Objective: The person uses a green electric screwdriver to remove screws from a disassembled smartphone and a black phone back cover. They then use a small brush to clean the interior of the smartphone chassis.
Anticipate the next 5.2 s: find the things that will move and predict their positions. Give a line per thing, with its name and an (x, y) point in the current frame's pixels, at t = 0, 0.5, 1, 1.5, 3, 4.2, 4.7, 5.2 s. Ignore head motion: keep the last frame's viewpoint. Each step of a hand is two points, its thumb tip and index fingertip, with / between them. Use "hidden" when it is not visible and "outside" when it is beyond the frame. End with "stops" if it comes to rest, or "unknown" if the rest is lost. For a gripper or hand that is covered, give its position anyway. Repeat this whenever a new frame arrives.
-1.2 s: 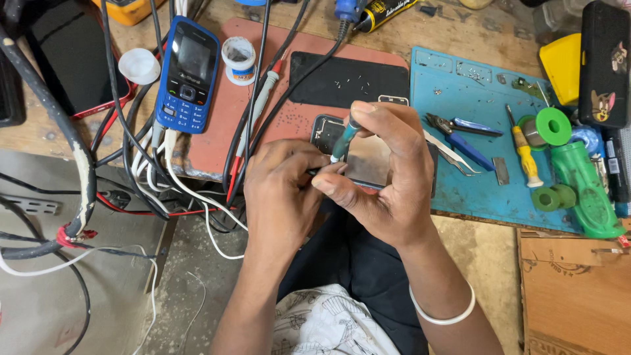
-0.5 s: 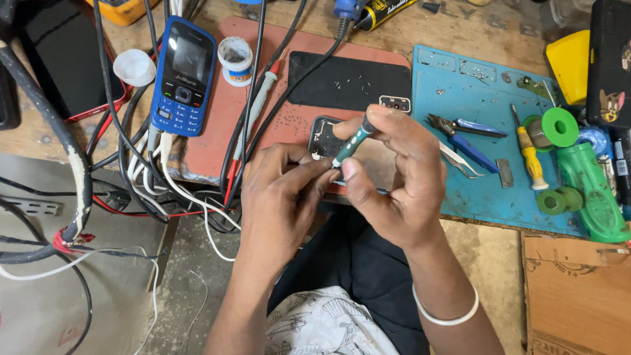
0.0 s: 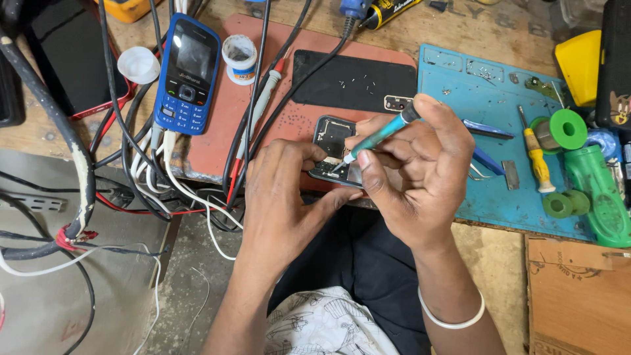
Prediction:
green screwdriver: (381, 135) (489, 110) (394, 131) (362, 135) (346, 135) (329, 146) (335, 140) (339, 141)
left hand: (350, 193)/(318, 157) (354, 102)/(349, 96) (313, 163)/(311, 128) (310, 180)/(294, 132) (311, 185)/(314, 155) (321, 177)/(316, 159) (322, 174)/(317, 158) (328, 170)/(317, 159)
right hand: (365, 154)/(428, 97) (464, 119)/(571, 93) (379, 146)/(453, 102) (349, 154)/(402, 104) (337, 155)/(374, 103) (320, 174)/(350, 123) (320, 165)/(356, 113) (319, 173)/(362, 118)

